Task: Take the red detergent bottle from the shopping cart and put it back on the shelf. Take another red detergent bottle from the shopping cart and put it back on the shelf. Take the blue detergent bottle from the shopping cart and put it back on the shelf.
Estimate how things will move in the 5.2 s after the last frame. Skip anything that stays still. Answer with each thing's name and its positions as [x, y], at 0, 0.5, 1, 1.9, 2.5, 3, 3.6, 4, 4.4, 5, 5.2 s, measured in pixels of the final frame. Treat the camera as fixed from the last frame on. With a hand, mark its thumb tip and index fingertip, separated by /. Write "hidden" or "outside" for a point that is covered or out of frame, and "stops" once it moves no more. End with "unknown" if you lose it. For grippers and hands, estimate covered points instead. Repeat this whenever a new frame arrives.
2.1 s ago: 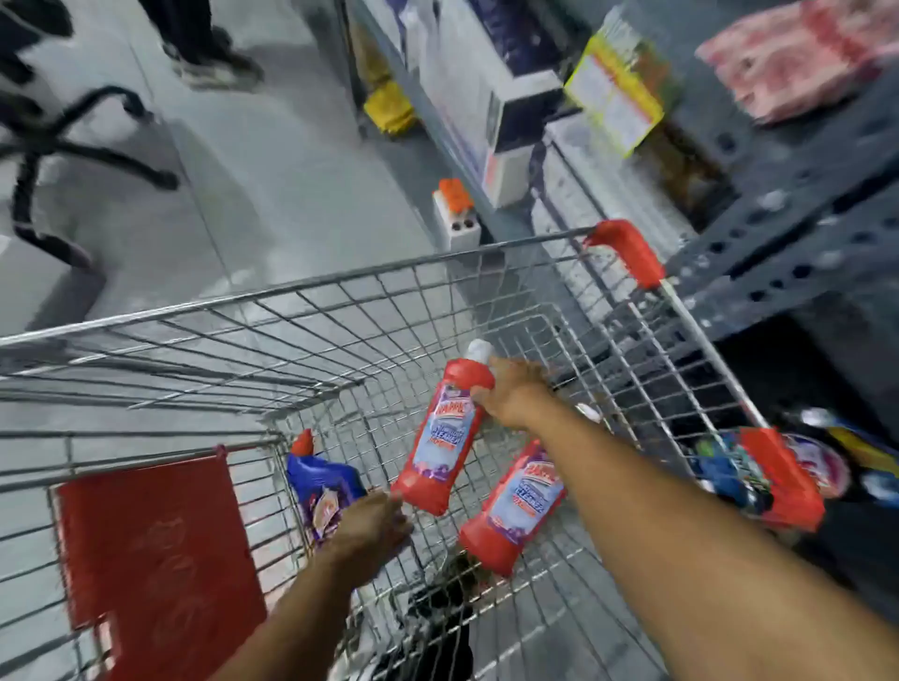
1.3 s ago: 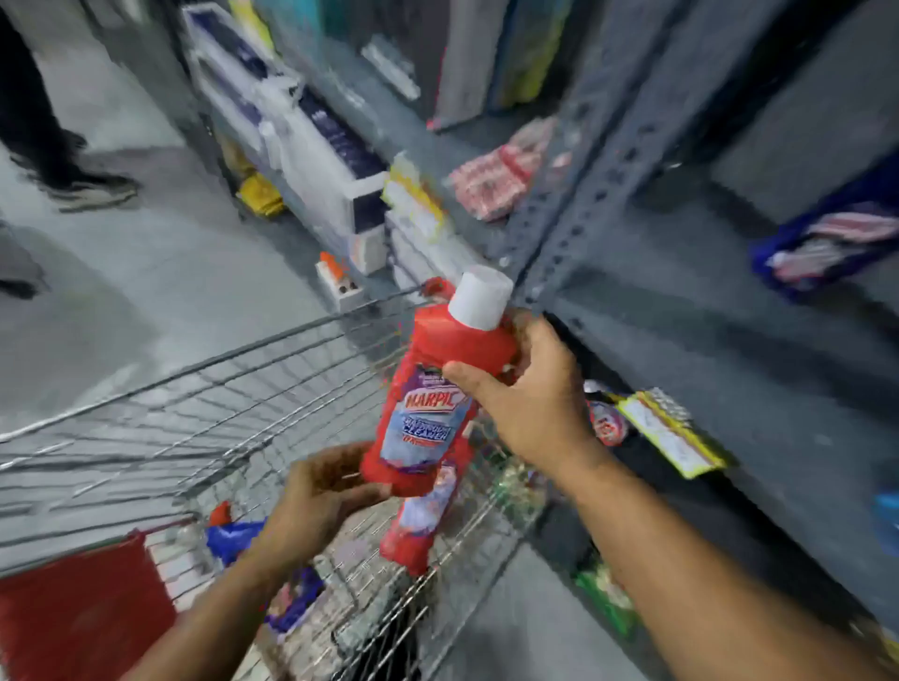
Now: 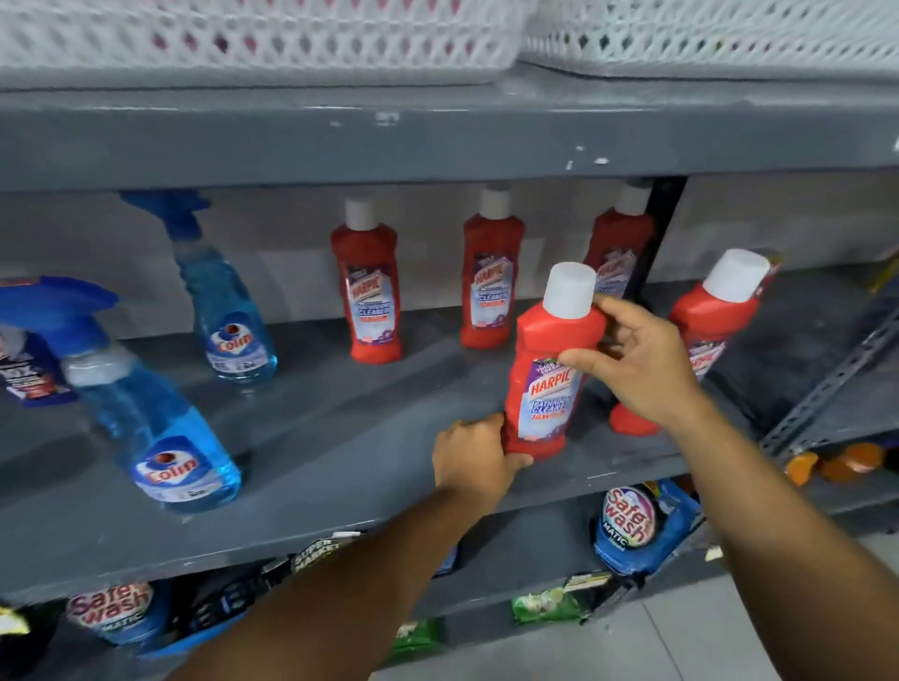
red Harpic bottle with white cap: [551, 372] [577, 372] stops
red Harpic bottle with white cap: outside outside outside outside outside [388, 407] [443, 392] stops
left hand: [534, 453]/[508, 423] [395, 483]/[378, 455] outside outside outside [395, 504]/[381, 456] [194, 559]/[184, 521] outside outside outside outside
right hand: [561, 361]/[575, 293] [541, 350]/[564, 316] outside outside outside [360, 396]/[382, 333] [333, 386]/[337, 341] outside outside outside outside

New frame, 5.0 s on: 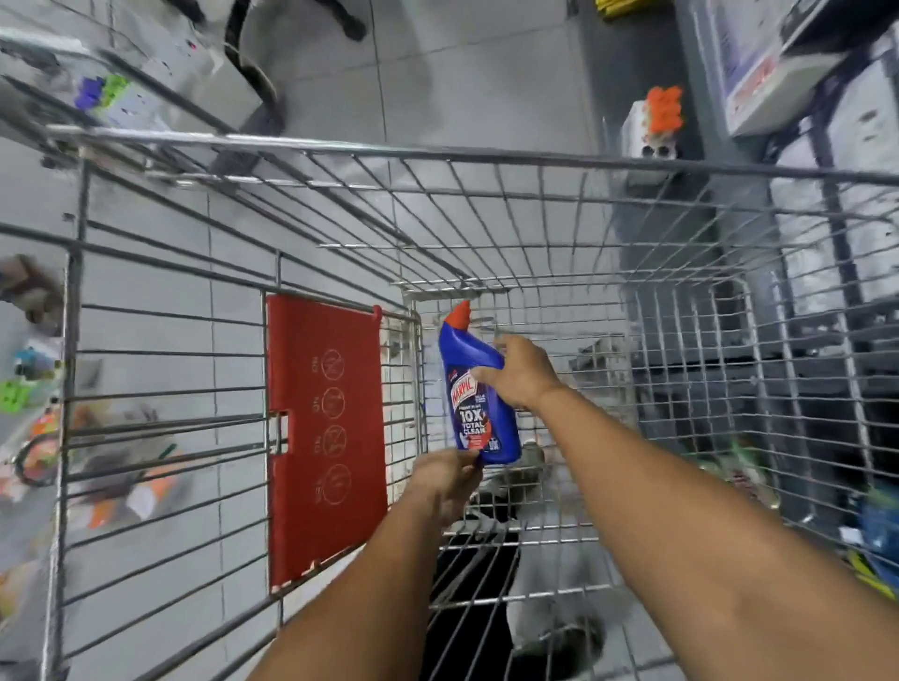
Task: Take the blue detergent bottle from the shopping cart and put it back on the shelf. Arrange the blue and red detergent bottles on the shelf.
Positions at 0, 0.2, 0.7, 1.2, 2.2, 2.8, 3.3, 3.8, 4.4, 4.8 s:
blue Harpic bottle with orange cap: [478, 393] [557, 378] hidden hidden hidden hidden hidden hidden hidden hidden
left hand: [475, 462]/[478, 454] [538, 456]/[535, 438] outside unknown
right hand: [470, 372]/[490, 356] [563, 370]/[574, 352] unknown

